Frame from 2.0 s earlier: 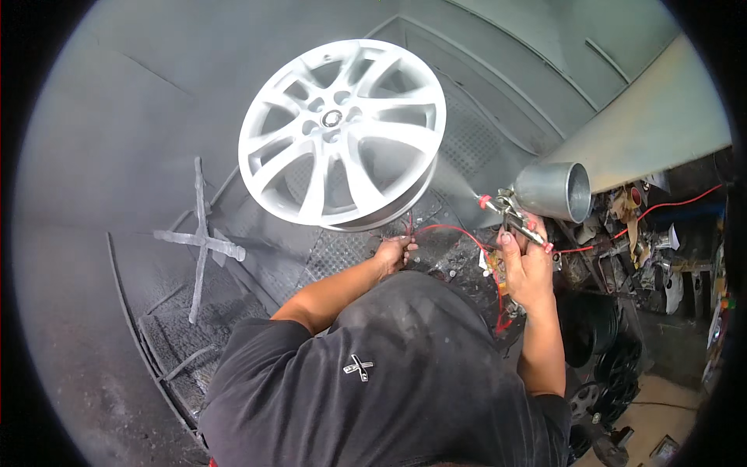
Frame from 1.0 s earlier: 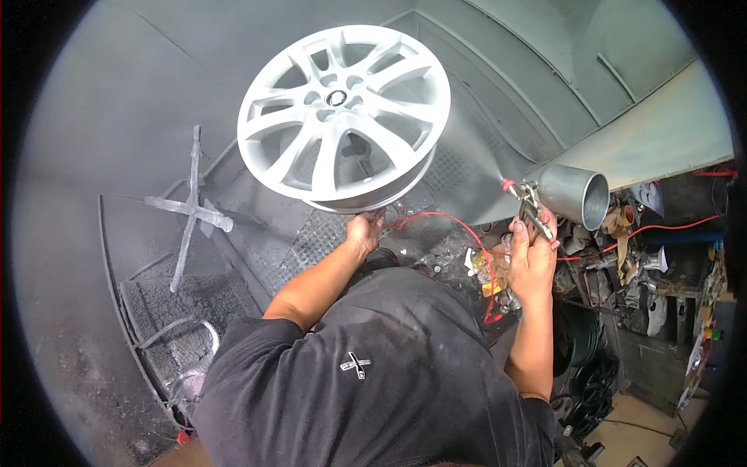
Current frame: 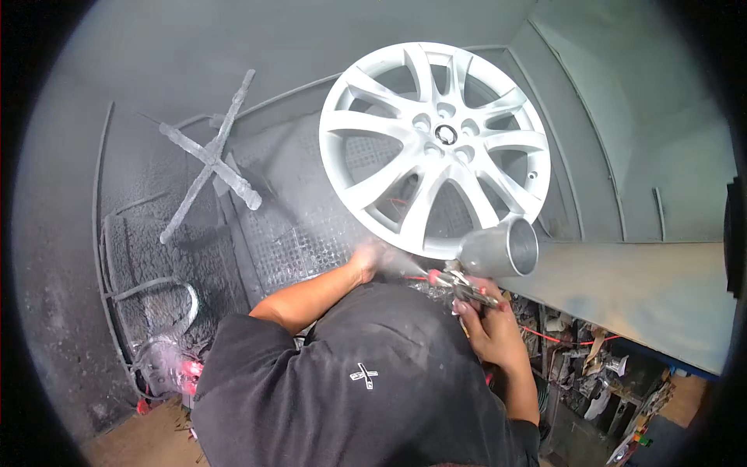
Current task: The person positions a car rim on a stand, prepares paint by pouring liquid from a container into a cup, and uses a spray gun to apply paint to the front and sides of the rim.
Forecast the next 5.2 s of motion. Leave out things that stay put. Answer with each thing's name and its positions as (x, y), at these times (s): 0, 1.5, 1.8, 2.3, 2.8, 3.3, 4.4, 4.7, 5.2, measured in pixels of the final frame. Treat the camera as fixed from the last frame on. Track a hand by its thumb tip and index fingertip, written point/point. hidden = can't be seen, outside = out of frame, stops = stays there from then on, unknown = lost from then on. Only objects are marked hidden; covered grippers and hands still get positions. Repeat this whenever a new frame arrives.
spray gun with metal cup: (479, 269) (492, 310) (484, 308) (400, 333) (319, 374) (451, 121) (587, 197) (582, 265) (277, 336)
red air hose: (418, 279) (424, 289) (441, 281) (470, 294) (424, 387) (449, 330) (493, 370) (478, 376) (393, 374)
left hand: (384, 246)/(387, 239) (408, 341)/(405, 331) (369, 360)/(362, 354) (351, 409)/(349, 413) (352, 438)/(356, 440) (340, 436)/(341, 437) (321, 423)/(323, 423) (327, 431)/(328, 433) (315, 428)/(317, 428)
right hand: (465, 306)/(467, 285) (467, 323)/(474, 311) (462, 327)/(469, 306) (404, 349)/(403, 329) (334, 375)/(321, 357) (422, 160)/(434, 143) (553, 220)/(564, 193) (552, 277)/(564, 256) (290, 341)/(294, 329)

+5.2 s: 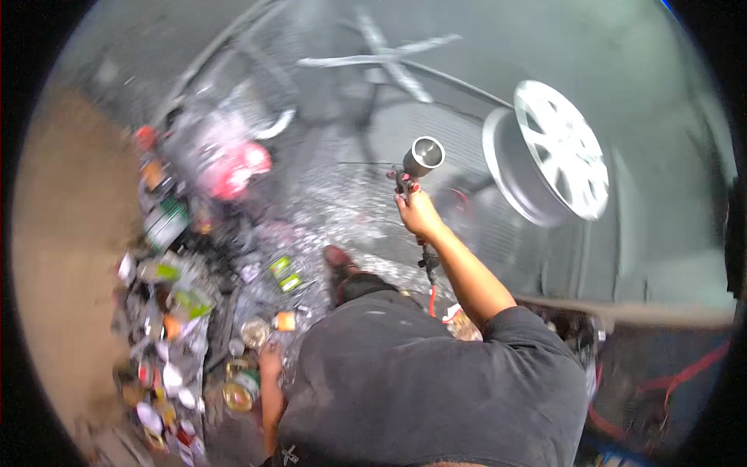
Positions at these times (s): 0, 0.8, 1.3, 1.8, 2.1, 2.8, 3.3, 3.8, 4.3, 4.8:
spray gun with metal cup: (414, 173) (201, 120) (193, 129) (193, 129) (193, 129) (193, 129) (193, 129) (193, 129) (213, 107) (447, 84)
red air hose: (433, 304) (283, 283) (250, 293) (250, 293) (250, 293) (250, 293) (250, 293) (250, 293) (237, 292) (388, 225)
left hand: (278, 346)/(278, 348) (372, 384)/(374, 383) (308, 391)/(308, 391) (333, 349)/(328, 346) (365, 305)/(360, 298) (425, 306)/(416, 298) (362, 275)/(349, 271) (183, 216)/(167, 219) (199, 190)/(191, 193) (400, 183)/(390, 166)
right hand: (397, 198)/(405, 192) (181, 142)/(218, 122) (259, 274)/(252, 251) (395, 310)/(396, 296) (423, 307)/(423, 297) (468, 312)/(467, 312) (481, 283)/(480, 281) (427, 237)/(429, 228) (324, 192)/(323, 173) (419, 99)/(437, 92)

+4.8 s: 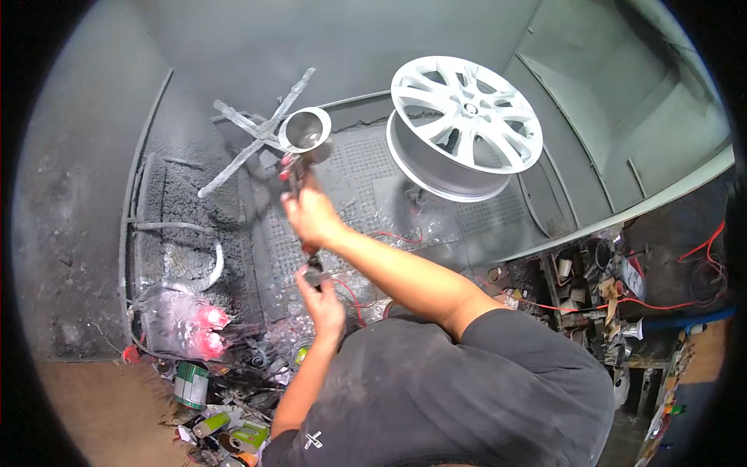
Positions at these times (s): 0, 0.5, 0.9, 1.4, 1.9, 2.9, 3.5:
spray gun with metal cup: (302, 158) (464, 61) (509, 74) (410, 79) (247, 215) (159, 309) (156, 313)
red air hose: (350, 298) (446, 247) (480, 260) (453, 298) (352, 324) (290, 398) (289, 384)
left hand: (326, 275)/(309, 264) (432, 276)/(430, 257) (407, 284)/(412, 272) (382, 281)/(373, 256) (293, 318)/(289, 317) (192, 375)/(205, 370) (249, 377)/(241, 371)
right hand: (287, 195)/(300, 171) (448, 69)/(450, 75) (491, 80)/(495, 84) (394, 101)/(397, 97) (231, 257)/(231, 230) (422, 318)/(429, 314) (418, 330)/(428, 333)

